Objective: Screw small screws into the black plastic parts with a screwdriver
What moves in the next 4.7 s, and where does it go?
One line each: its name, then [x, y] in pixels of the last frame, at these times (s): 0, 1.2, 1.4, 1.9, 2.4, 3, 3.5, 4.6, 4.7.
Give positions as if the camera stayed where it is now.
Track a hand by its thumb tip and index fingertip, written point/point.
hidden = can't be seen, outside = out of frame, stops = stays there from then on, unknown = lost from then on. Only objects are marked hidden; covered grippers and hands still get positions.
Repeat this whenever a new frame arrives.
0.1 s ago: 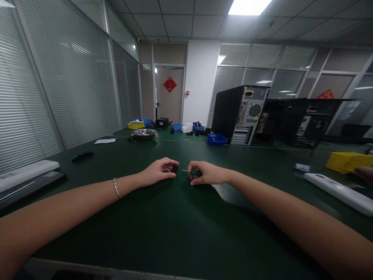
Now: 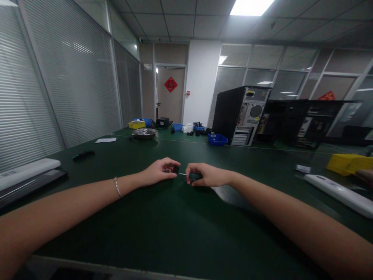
green-handled screwdriver: [192, 176] [191, 175] [191, 174] [187, 167] [187, 167] [185, 169] [192, 165] [189, 169] [189, 170]
small black plastic part: [174, 169] [174, 168] [173, 168] [175, 171] [178, 170] [178, 168] [128, 142] hidden hidden
left hand: [176, 176]/[181, 166] [175, 178]/[179, 163] [175, 178]/[178, 164] [179, 182]/[184, 168] [179, 181]/[184, 169] [179, 170]/[184, 166] [130, 142]/[133, 141] [175, 166]/[179, 160] [176, 167]/[179, 162]
right hand: [193, 186]/[187, 178] [191, 189]/[188, 178] [191, 190]/[188, 177] [181, 177]/[183, 167] [183, 177]/[183, 167] [181, 176]/[181, 169] [190, 170]/[190, 166] [186, 172]/[180, 165] [186, 173]/[179, 167]

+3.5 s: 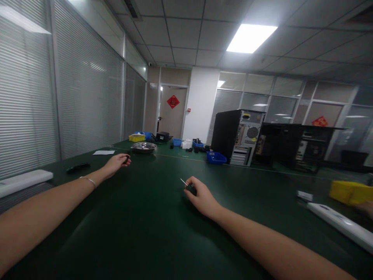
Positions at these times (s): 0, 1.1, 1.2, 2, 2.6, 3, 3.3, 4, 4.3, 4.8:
green-handled screwdriver: [189, 187] [186, 192] [185, 193] [185, 194] [185, 194] [186, 195] [186, 194] [185, 195] [186, 193] [187, 192]
left hand: [129, 158]/[132, 157] [172, 187]/[176, 181] [172, 189]/[176, 183] [171, 192]/[176, 189] [172, 191]/[178, 190] [169, 180]/[173, 176] [168, 183]/[174, 177] [174, 191]/[172, 185] [173, 188]/[174, 183] [173, 188]/[178, 184]
right hand: [187, 192]/[186, 188] [182, 195]/[177, 187] [182, 196]/[176, 189] [182, 198]/[176, 190] [182, 197]/[176, 190] [183, 196]/[178, 189] [183, 198]/[178, 190] [182, 200]/[176, 192] [183, 197]/[178, 190] [184, 196]/[179, 189]

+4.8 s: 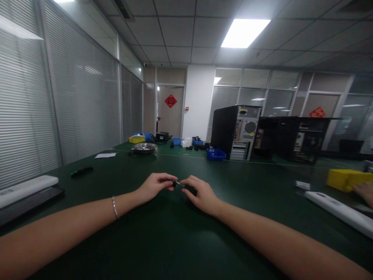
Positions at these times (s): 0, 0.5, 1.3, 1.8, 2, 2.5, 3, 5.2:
green-handled screwdriver: [188, 187] [186, 186] [189, 185] [188, 188] [188, 190] [187, 191] [193, 182] [187, 186]
small black plastic part: [173, 184] [172, 182] [175, 198] [168, 196] [170, 194] [171, 190] [175, 185] hidden
left hand: [174, 184]/[178, 180] [172, 182]/[175, 177] [179, 195]/[184, 200] [175, 210]/[174, 197] [176, 205]/[177, 194] [176, 199]/[178, 188] [177, 196]/[180, 183] unknown
right hand: [185, 191]/[179, 185] [182, 190]/[177, 184] [186, 188]/[182, 184] [185, 202]/[183, 190] [185, 208]/[182, 193] [185, 205]/[183, 193] [185, 193]/[185, 184] [186, 190]/[182, 186]

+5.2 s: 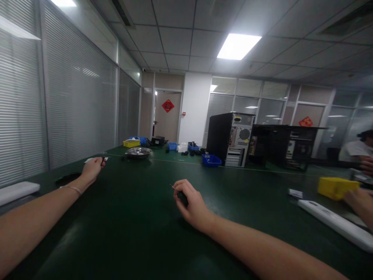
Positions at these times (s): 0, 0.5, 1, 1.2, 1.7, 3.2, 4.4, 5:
small black plastic part: hidden [128, 164] [159, 190] [161, 191] [161, 194] [161, 193] [160, 188] [159, 189]
right hand: [179, 200]/[175, 196] [178, 196]/[177, 192] [175, 201]/[170, 191] [175, 202]/[168, 192] stops

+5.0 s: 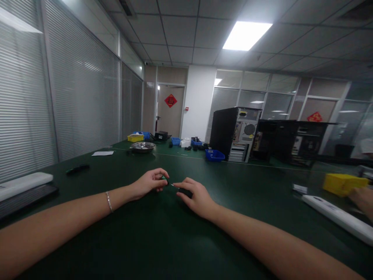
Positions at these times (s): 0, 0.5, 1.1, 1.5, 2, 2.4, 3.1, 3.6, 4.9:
green-handled screwdriver: [183, 191] [184, 191] [182, 190] [182, 188] [183, 188] [183, 189] [178, 190] [176, 190] [186, 177]
small black plastic part: [165, 181] [169, 184] [169, 185] [163, 178] [166, 190] [167, 191] [163, 190] [165, 188] [167, 184]
left hand: [168, 183]/[169, 179] [169, 185]/[173, 183] [170, 182]/[175, 182] [165, 176]/[170, 177] [170, 194]/[172, 193] [173, 199]/[180, 191] [163, 200]/[170, 188] [163, 196]/[170, 184] [169, 193]/[170, 180]
right hand: [180, 195]/[174, 186] [180, 194]/[174, 184] [180, 193]/[173, 184] [180, 192]/[175, 185] [181, 192]/[176, 186] [181, 192]/[175, 187] [173, 198]/[172, 189] [173, 195]/[173, 191] [179, 181]/[178, 183]

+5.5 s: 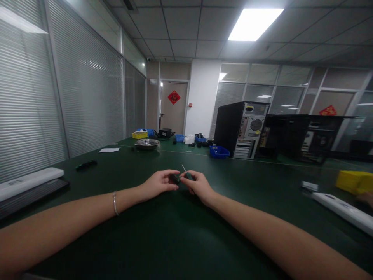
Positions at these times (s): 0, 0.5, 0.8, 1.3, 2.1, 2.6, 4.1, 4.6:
small black plastic part: [174, 179] [173, 176] [174, 176] [174, 176] [176, 175] [176, 176] [178, 178] [172, 171]
left hand: [177, 187]/[182, 174] [175, 181]/[174, 174] [176, 183]/[174, 176] [175, 181]/[175, 177] [179, 181]/[181, 172] [178, 181]/[179, 174] [178, 181]/[180, 174] [171, 171]/[175, 170]

